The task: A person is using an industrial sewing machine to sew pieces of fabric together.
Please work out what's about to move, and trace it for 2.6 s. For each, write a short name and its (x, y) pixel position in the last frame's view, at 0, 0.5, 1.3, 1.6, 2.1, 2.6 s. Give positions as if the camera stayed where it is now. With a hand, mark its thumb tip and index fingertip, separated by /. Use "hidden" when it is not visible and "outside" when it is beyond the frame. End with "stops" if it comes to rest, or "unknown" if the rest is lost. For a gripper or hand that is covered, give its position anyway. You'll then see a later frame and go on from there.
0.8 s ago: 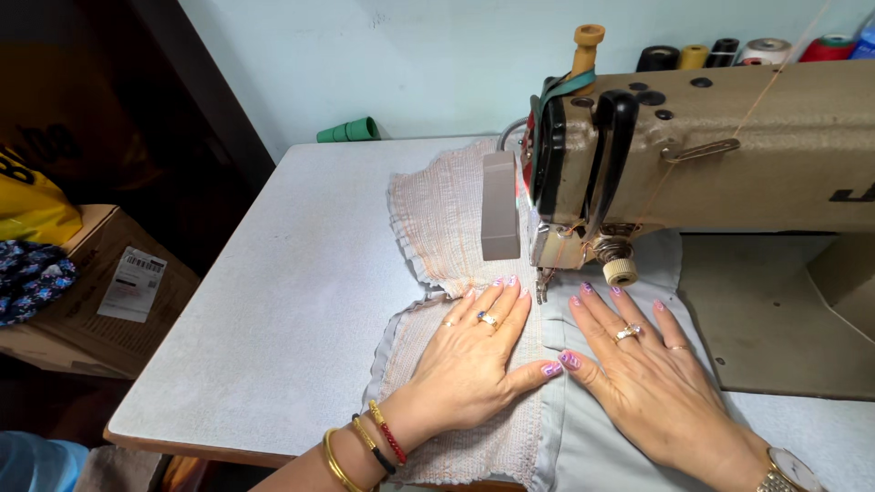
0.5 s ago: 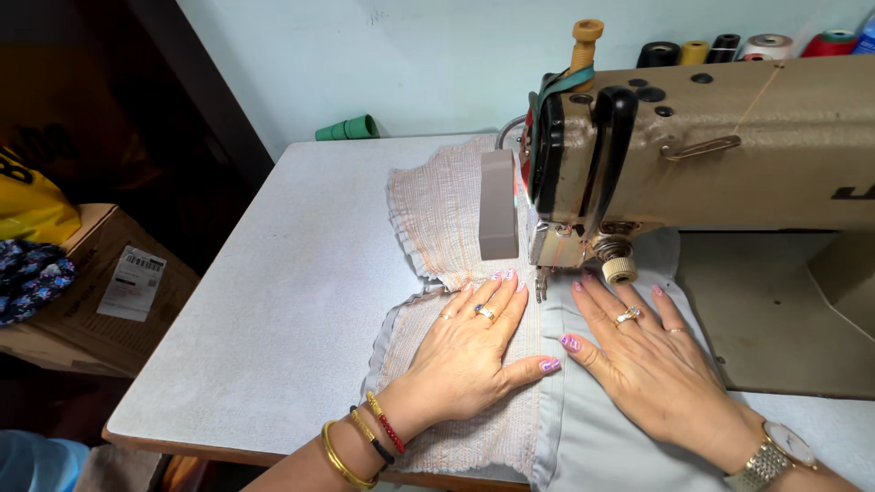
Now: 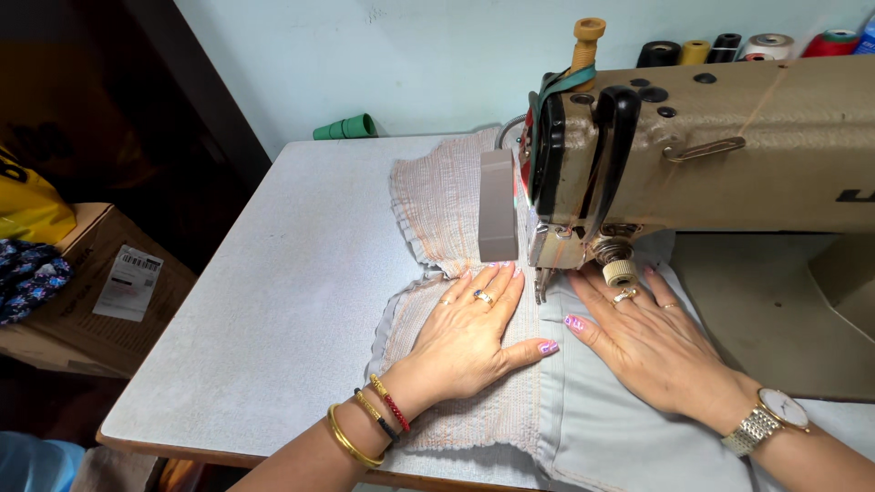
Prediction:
pinkish smocked and gray fabric garment: (532, 312) (527, 291) (519, 273) stops
left hand: (550, 349)/(521, 274) (550, 322)/(528, 253) (562, 323)/(528, 227) (562, 310)/(529, 216) (524, 347)/(538, 256) (518, 332)/(544, 244)
right hand: (578, 330)/(572, 275) (577, 298)/(566, 265) (550, 243)/(581, 251) (561, 254)/(590, 250) (569, 319)/(562, 269) (571, 303)/(565, 274)

